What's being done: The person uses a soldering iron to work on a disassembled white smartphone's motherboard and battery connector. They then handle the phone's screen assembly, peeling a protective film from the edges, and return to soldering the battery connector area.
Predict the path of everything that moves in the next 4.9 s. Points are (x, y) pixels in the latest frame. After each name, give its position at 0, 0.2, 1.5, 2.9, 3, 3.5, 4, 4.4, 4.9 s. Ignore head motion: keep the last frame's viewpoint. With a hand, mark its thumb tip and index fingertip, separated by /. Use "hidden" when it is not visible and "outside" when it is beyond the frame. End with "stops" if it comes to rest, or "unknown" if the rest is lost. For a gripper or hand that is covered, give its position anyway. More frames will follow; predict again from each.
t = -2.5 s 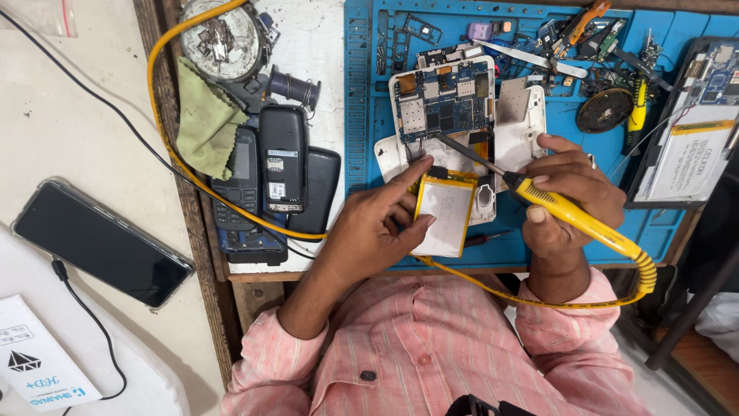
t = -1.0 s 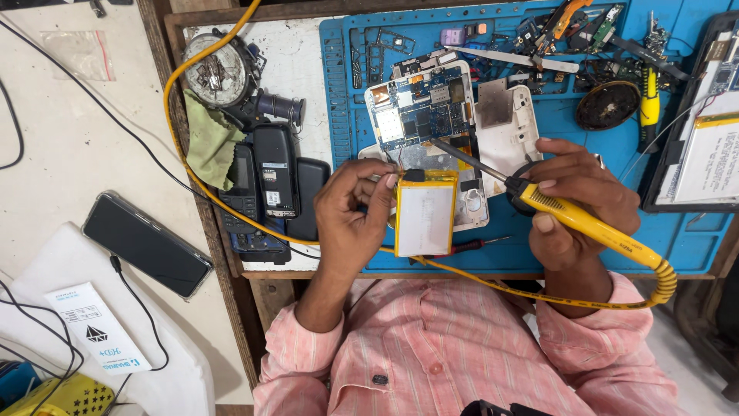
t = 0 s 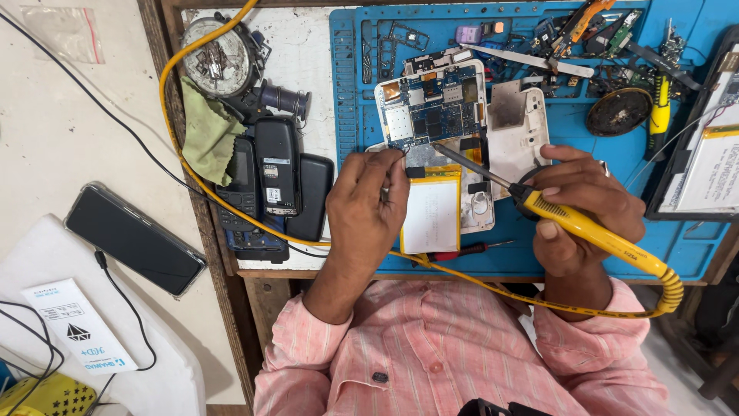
yellow soldering iron: (559, 214) (555, 215) (560, 217) (560, 217) (560, 216) (555, 217) (542, 212) (529, 208) (526, 210)
left hand: (400, 164)/(397, 151) (402, 167)/(400, 155) (404, 168)/(408, 150) (404, 168)/(400, 153) (403, 166)/(398, 153) (407, 164)/(385, 142) (408, 163)/(383, 131) stops
right hand: (545, 223)/(556, 189) (542, 224)/(551, 192) (543, 224)/(558, 194) (536, 219)/(553, 192) (536, 219)/(553, 191) (531, 217)/(546, 190) (514, 214)/(530, 186) (504, 208)/(517, 183) (501, 207)/(512, 185)

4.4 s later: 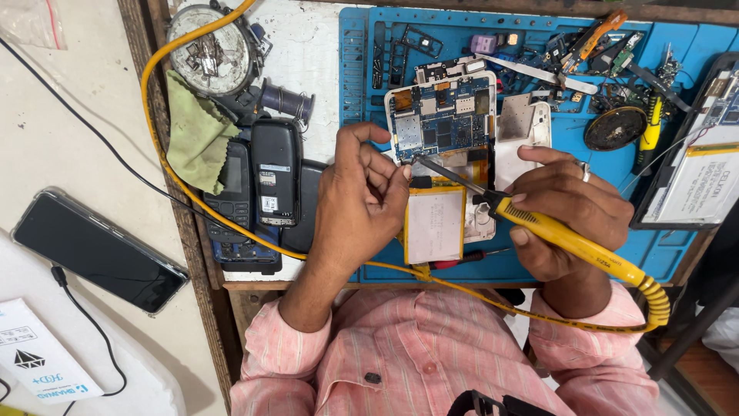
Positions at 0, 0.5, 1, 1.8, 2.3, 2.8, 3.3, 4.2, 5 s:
yellow soldering iron: (536, 222) (530, 222) (527, 223) (555, 221) (542, 224) (539, 221) (532, 228) (522, 238) (526, 237)
left hand: (407, 170)/(382, 136) (406, 169)/(383, 137) (407, 168)/(384, 136) (405, 171)/(385, 142) (414, 184)/(396, 166) (415, 173)/(401, 163) stops
right hand: (513, 222)/(522, 195) (506, 219)/(516, 196) (505, 220)/(516, 199) (534, 226)/(551, 193) (520, 226)/(533, 196) (519, 223)/(529, 196) (511, 224)/(521, 203) (503, 232)/(513, 210) (505, 233)/(517, 208)

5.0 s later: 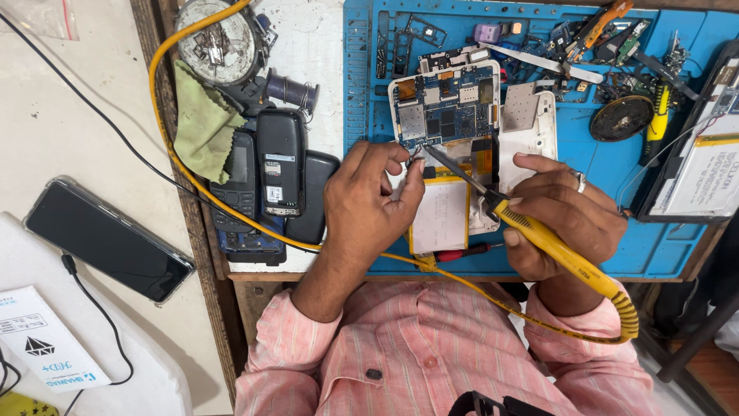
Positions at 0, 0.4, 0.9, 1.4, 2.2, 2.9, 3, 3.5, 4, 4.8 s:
yellow soldering iron: (529, 228) (535, 227) (535, 222) (532, 220) (525, 224) (528, 223) (528, 223) (546, 221) (540, 216) (520, 228)
left hand: (420, 164)/(404, 155) (419, 163)/(405, 154) (421, 165)/(406, 156) (421, 163)/(405, 155) (420, 174)/(412, 165) stops
right hand: (508, 223)/(520, 199) (514, 223)/(526, 199) (511, 220)/(525, 196) (510, 214)/(521, 193) (509, 214)/(518, 196) (507, 219)/(521, 195) (508, 219)/(522, 195) (527, 221)/(539, 193) (520, 211)/(528, 187) (503, 217)/(516, 199)

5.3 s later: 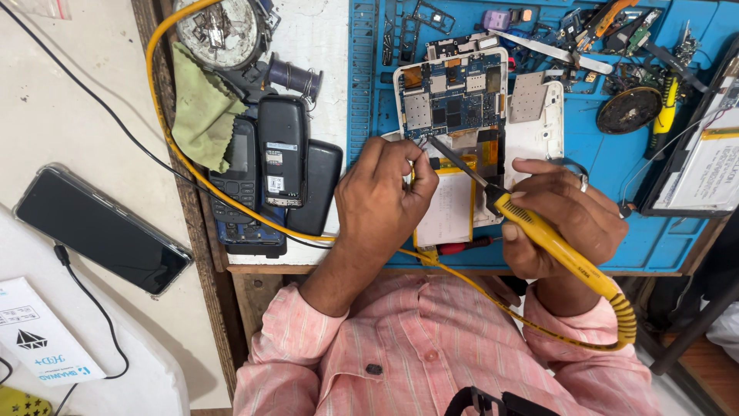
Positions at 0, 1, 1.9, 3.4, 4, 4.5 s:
yellow soldering iron: (527, 220) (544, 220) (490, 169) (499, 168) (496, 171) (482, 171)
right hand: (510, 211)/(523, 193) (523, 213)/(540, 191) (454, 155)/(472, 154) (453, 148)/(484, 148) (448, 148)/(479, 151) (445, 146)/(462, 150)

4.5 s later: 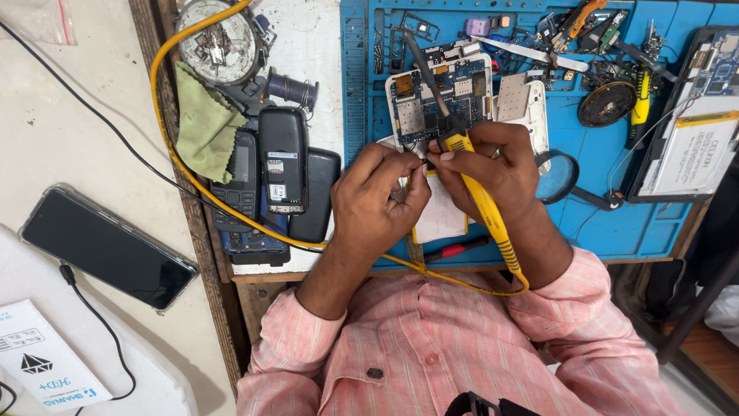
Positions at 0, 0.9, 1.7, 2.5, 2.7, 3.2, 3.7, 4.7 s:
yellow soldering iron: (471, 173) (498, 184) (541, 223) (526, 217) (524, 216) (524, 212) (524, 211) (539, 210)
left hand: (420, 166)/(415, 162) (412, 154)/(401, 162) stops
right hand: (433, 152)/(450, 153) (459, 162)/(485, 164) (522, 219)/(531, 194) (506, 215)/(512, 193) (504, 214)/(509, 192) (501, 210)/(508, 186) (503, 207)/(507, 183) (517, 211)/(523, 183)

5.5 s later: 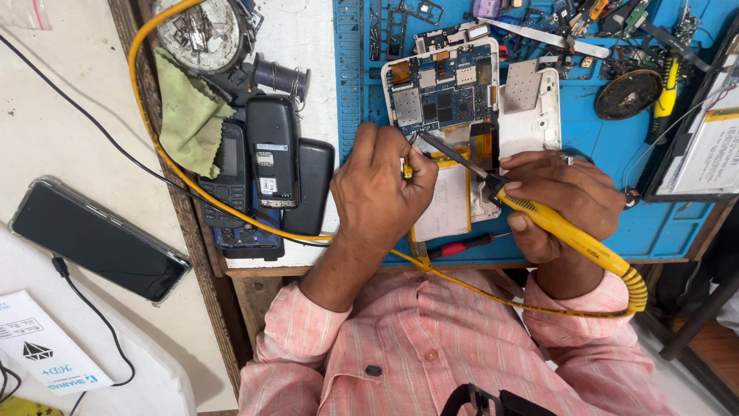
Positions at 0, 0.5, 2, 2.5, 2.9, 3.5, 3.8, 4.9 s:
yellow soldering iron: (535, 210) (531, 209) (578, 193) (572, 192) (589, 188) (644, 159) (675, 127) hidden
left hand: (413, 149)/(401, 154) (412, 147)/(400, 153) (422, 150)/(409, 154) (420, 148)/(409, 157) (409, 155)/(393, 137) (366, 137)/(361, 110) (401, 158)/(399, 146) (582, 302)/(605, 286)
right hand: (509, 212)/(516, 185) (508, 207)/(513, 181) (564, 209)/(578, 166) (556, 207)/(568, 163) (570, 195)/(593, 159) (616, 184)/(639, 149) (663, 174)/(694, 75) unknown

